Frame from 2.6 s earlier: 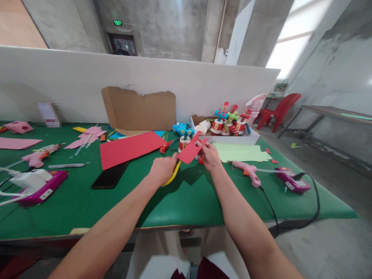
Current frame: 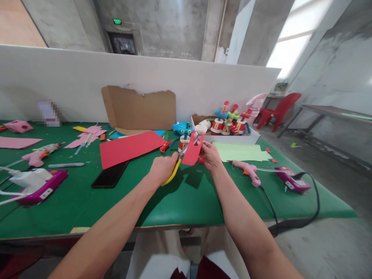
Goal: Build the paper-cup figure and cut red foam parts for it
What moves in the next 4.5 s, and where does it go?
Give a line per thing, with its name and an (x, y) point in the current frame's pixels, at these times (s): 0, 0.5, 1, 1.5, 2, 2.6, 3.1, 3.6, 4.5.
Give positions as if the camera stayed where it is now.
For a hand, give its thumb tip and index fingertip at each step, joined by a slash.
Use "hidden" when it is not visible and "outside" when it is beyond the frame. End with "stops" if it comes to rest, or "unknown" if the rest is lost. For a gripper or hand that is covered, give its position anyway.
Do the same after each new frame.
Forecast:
yellow-handled scissors: (180, 157) (180, 158) (181, 157) (181, 157) (181, 157) (174, 152) (163, 146) (163, 148) (179, 159)
red foam strip: (192, 151) (195, 151) (197, 152) (197, 153) (197, 153) (189, 176) stops
small red foam circle: hidden hidden hidden hidden hidden (203, 141) (183, 151) (180, 154) (194, 143)
left hand: (173, 162)/(174, 159) (174, 162)/(174, 159) (174, 161)/(174, 159) (174, 161)/(174, 159) (174, 162)/(175, 159) (171, 156)/(172, 151) (179, 150)/(174, 143) (177, 152)/(173, 145) (175, 161)/(178, 153)
right hand: (197, 140)/(197, 143) (197, 140)/(197, 143) (197, 140)/(197, 143) (198, 140)/(198, 142) (197, 141)/(197, 143) (202, 138)/(205, 140) (182, 152)/(184, 148) (183, 147)/(182, 150) (195, 141)/(198, 145)

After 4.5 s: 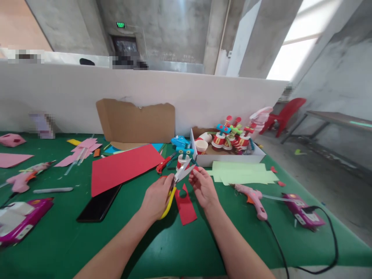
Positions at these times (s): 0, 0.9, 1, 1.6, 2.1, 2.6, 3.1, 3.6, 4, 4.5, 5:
left hand: (171, 188)/(175, 177) (172, 189)/(176, 183) (172, 189)/(176, 183) (172, 189)/(175, 184) (174, 190)/(176, 183) (174, 190)/(176, 183) stops

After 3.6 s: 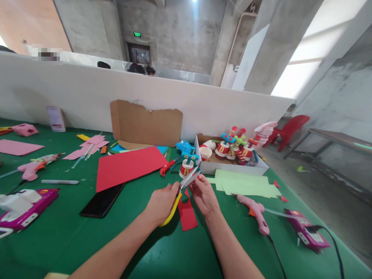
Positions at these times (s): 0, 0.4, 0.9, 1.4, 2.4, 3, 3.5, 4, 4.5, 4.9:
yellow-handled scissors: (181, 190) (181, 190) (181, 190) (180, 190) (202, 169) (193, 164) (171, 148) (186, 176) (187, 181) (187, 180)
small red foam circle: (195, 177) (195, 178) (195, 177) (195, 177) (220, 149) (210, 145) (188, 129) (203, 162) (204, 165) (204, 166)
left hand: (175, 194)/(178, 189) (174, 194)/(177, 189) (174, 194)/(178, 189) (174, 194)/(177, 190) (201, 174)/(200, 170) (192, 170)/(191, 163) (174, 154)/(173, 148) (187, 178)/(189, 172) (184, 185)/(187, 180) (182, 185)/(185, 179)
right hand: (194, 178)/(197, 180) (194, 178)/(197, 180) (193, 178)/(197, 180) (196, 177)/(197, 176) (133, 228)/(103, 248) (157, 203)/(127, 226) (184, 176)/(179, 183) (219, 163)/(204, 160) (202, 167)/(201, 166) (202, 166)/(201, 167)

